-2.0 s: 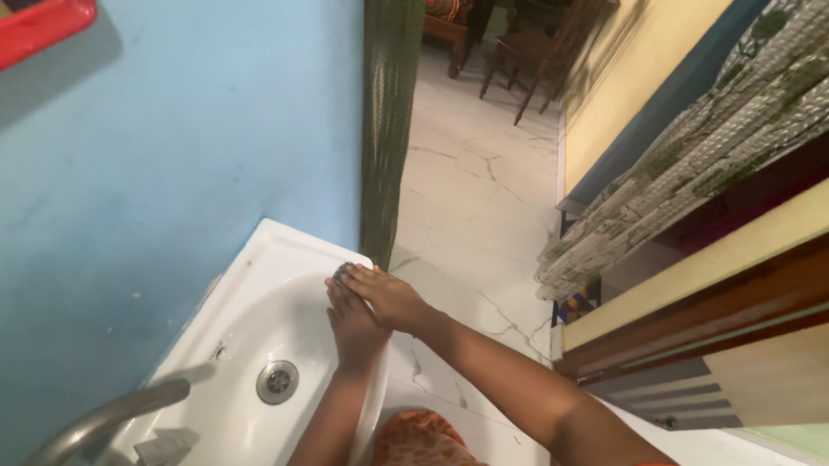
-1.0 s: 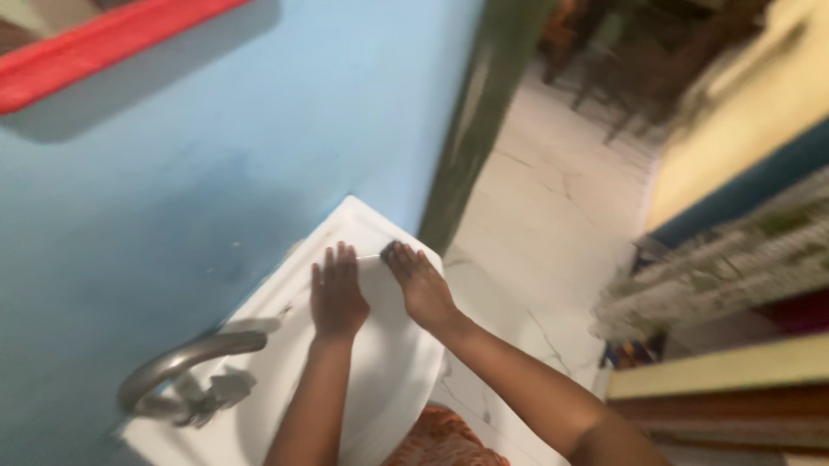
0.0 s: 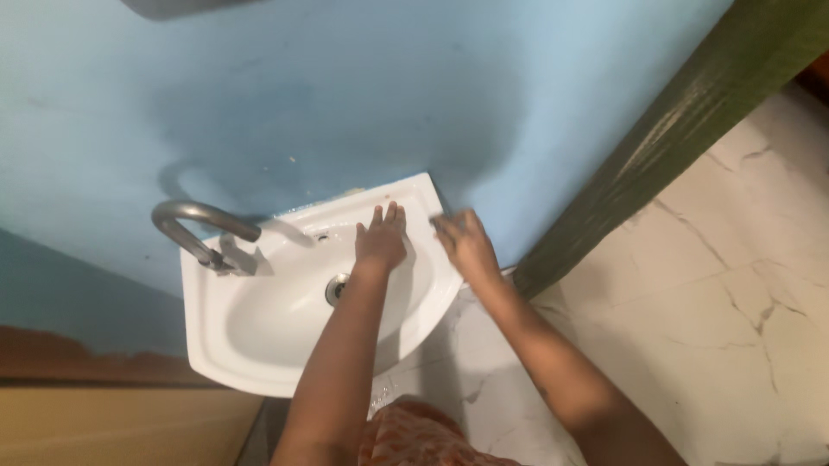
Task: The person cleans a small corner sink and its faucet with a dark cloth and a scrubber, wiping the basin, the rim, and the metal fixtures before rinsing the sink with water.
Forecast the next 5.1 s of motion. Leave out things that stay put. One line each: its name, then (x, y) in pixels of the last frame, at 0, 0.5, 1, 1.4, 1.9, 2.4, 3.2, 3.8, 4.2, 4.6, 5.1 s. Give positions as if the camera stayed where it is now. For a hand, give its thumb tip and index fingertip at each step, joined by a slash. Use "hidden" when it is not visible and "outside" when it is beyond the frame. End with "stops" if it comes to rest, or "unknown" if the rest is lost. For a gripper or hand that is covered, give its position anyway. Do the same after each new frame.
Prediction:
dark steel wool scrubber: (440, 223) (451, 254) (438, 222) (440, 209) (447, 216) (466, 281) (442, 257) (433, 231) (442, 259) (369, 337) (405, 314)
left hand: (395, 239)/(399, 205) (397, 243)/(403, 206) (449, 274)/(424, 255) (466, 302)/(430, 244) (468, 303)/(428, 240) (469, 300)/(426, 239) (462, 291)/(418, 243) (465, 310)/(425, 245) (464, 314)/(428, 256) (364, 333)/(367, 329) (274, 331)/(234, 308)
right hand: (436, 235)/(434, 217) (457, 267)/(444, 256) (442, 231)/(434, 222) (448, 224)/(439, 209) (449, 226)/(444, 208) (469, 286)/(461, 272) (456, 268)/(437, 257) (448, 241)/(429, 233) (440, 263)/(436, 254) (374, 344)/(376, 328) (410, 330)/(397, 313)

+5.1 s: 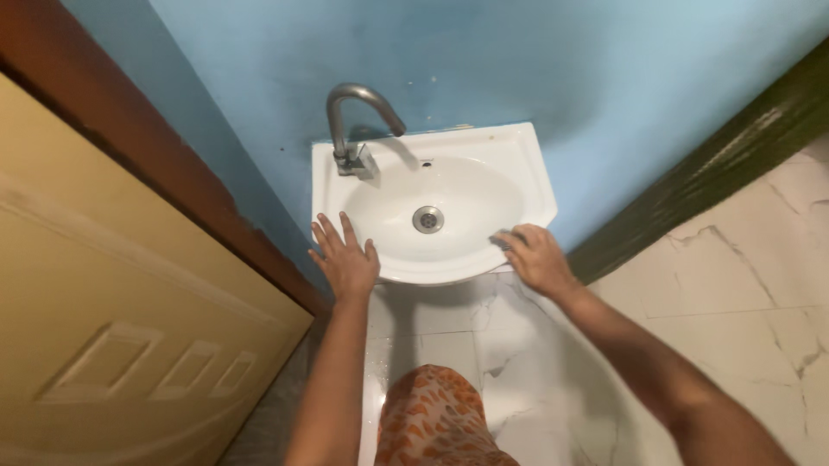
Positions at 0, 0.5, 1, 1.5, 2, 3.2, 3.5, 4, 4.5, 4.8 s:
dark steel wool scrubber: (500, 239) (371, 258) (391, 272) (361, 270) (354, 246) (337, 224) (378, 133) (346, 118) (364, 120) (374, 141)
left hand: (370, 241)/(340, 214) (345, 223)/(319, 207) (335, 220)/(315, 208) (332, 222)/(315, 210) (328, 227)/(315, 216) (341, 231)/(322, 225) (339, 228)/(319, 224) (333, 231)/(315, 227) (335, 109)/(332, 104) (338, 106)/(347, 131)
right hand: (502, 254)/(493, 237) (373, 285)/(369, 257) (399, 297)/(386, 270) (377, 291)/(360, 268) (360, 251)/(344, 242) (350, 230)/(336, 214) (383, 155)/(379, 128) (362, 134)/(352, 124) (358, 127)/(354, 116) (381, 154)/(376, 148)

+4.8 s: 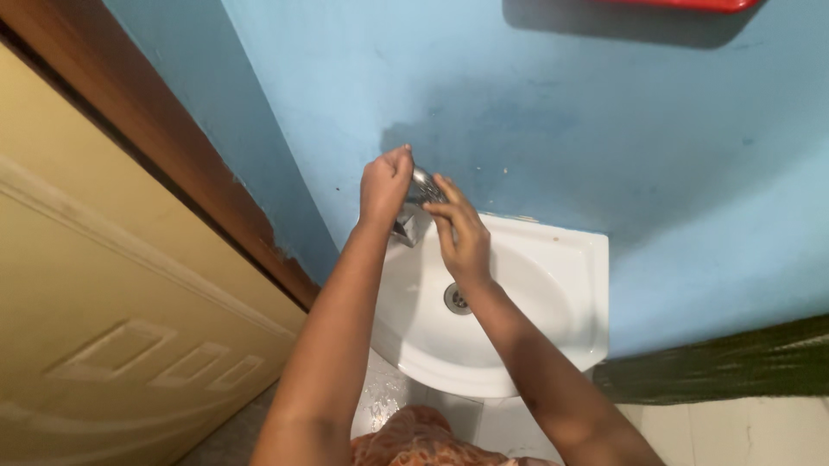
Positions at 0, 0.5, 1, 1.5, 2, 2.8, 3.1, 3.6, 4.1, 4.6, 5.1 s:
dark steel wool scrubber: (431, 195) (413, 179) (423, 170) (446, 194) (455, 213) (444, 206) (442, 233) (422, 231) (414, 253) (403, 229) (390, 204)
left hand: (406, 146)/(407, 170) (405, 148)/(410, 157) (410, 147)/(416, 157) (410, 148)/(417, 167) (409, 153)/(417, 173) (402, 162)/(414, 160) (404, 227)/(384, 193) (406, 246)/(379, 201) (397, 240)/(385, 201) stops
right hand: (434, 210)/(431, 202) (425, 185)/(412, 150) (433, 178)/(427, 158) (449, 187)/(444, 176) (455, 210)/(454, 194) (444, 218)/(437, 198) (434, 235)/(445, 222) (416, 231)/(418, 223) (404, 250)/(406, 238) (402, 158)/(404, 157) (393, 222)/(379, 208)

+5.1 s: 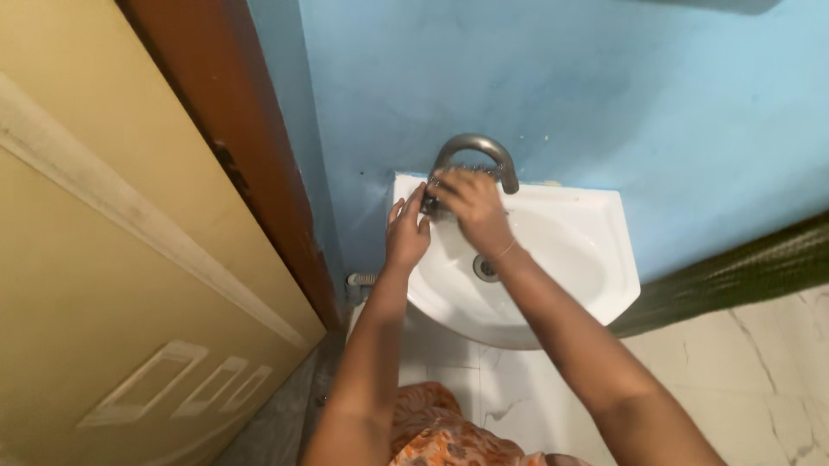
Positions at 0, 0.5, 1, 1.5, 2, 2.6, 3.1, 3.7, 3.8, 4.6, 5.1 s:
dark steel wool scrubber: (447, 179) (422, 249) (409, 196) (407, 168) (446, 272) (511, 290) (522, 292) (535, 295) (543, 301) (560, 269) (479, 282)
left hand: (426, 219)/(422, 183) (408, 237)/(385, 210) (411, 232)/(388, 214) (406, 238)/(384, 215) (401, 225)/(383, 206) (511, 294)/(487, 287) (495, 285)/(469, 294) (546, 301)/(546, 280) (546, 299)/(541, 285) (570, 276)/(552, 250) (485, 286)/(477, 259)
right hand: (448, 197)/(436, 183) (429, 262)/(419, 242) (403, 225)/(401, 206) (402, 206)/(400, 172) (458, 279)/(447, 272) (527, 308)/(517, 291) (553, 298)/(550, 295) (538, 302)/(533, 286) (548, 289)/(544, 276) (605, 248)/(613, 233) (613, 246)/(623, 231)

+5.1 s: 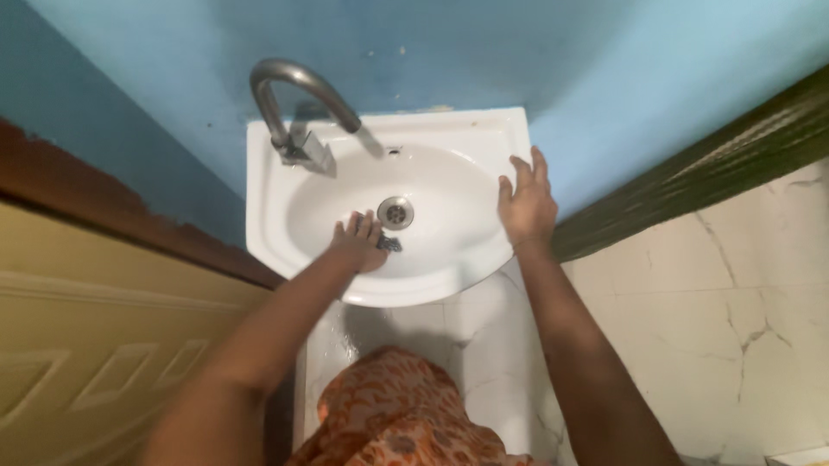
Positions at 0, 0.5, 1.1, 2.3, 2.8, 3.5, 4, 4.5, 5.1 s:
dark steel wool scrubber: (389, 243) (485, 216) (461, 251) (388, 214) (388, 214) (332, 211) (338, 245) (476, 243) (361, 282)
left hand: (392, 247)/(384, 219) (499, 229)/(469, 194) (461, 261)/(448, 236) (389, 245)/(383, 248) (301, 231)/(230, 207) (293, 231)/(244, 219) (291, 225)/(248, 217) (293, 220)/(248, 213) (319, 225)/(321, 215)
right hand: (504, 180)/(514, 160) (502, 179)/(511, 160) (508, 175)/(516, 159) (487, 171)/(509, 154) (445, 216)/(425, 183) (323, 217)/(324, 196) (321, 244)/(318, 230) (476, 256)/(460, 248) (359, 301)/(346, 286)

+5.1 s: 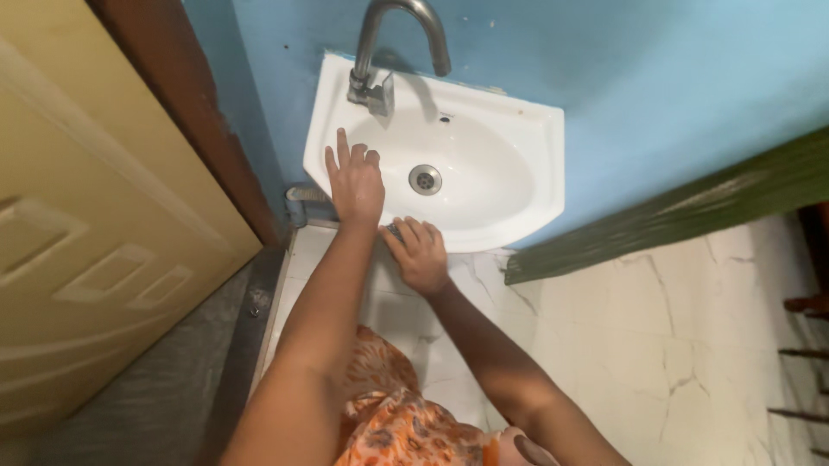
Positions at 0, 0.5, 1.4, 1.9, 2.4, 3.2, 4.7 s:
dark steel wool scrubber: (395, 230) (503, 228) (555, 156) (539, 158) (429, 122) (368, 175) (434, 184)
left hand: (370, 164)/(372, 156) (371, 169)/(376, 167) (373, 165)/(367, 124) (367, 175)/(339, 127) (366, 180)/(329, 138) (361, 155)/(329, 143) (376, 178)/(366, 125)
right hand: (398, 244)/(391, 225) (463, 245)/(492, 220) (521, 181)/(558, 143) (500, 119)/(556, 102) (430, 175)/(423, 128) (380, 176)/(372, 167) (463, 131)/(450, 131)

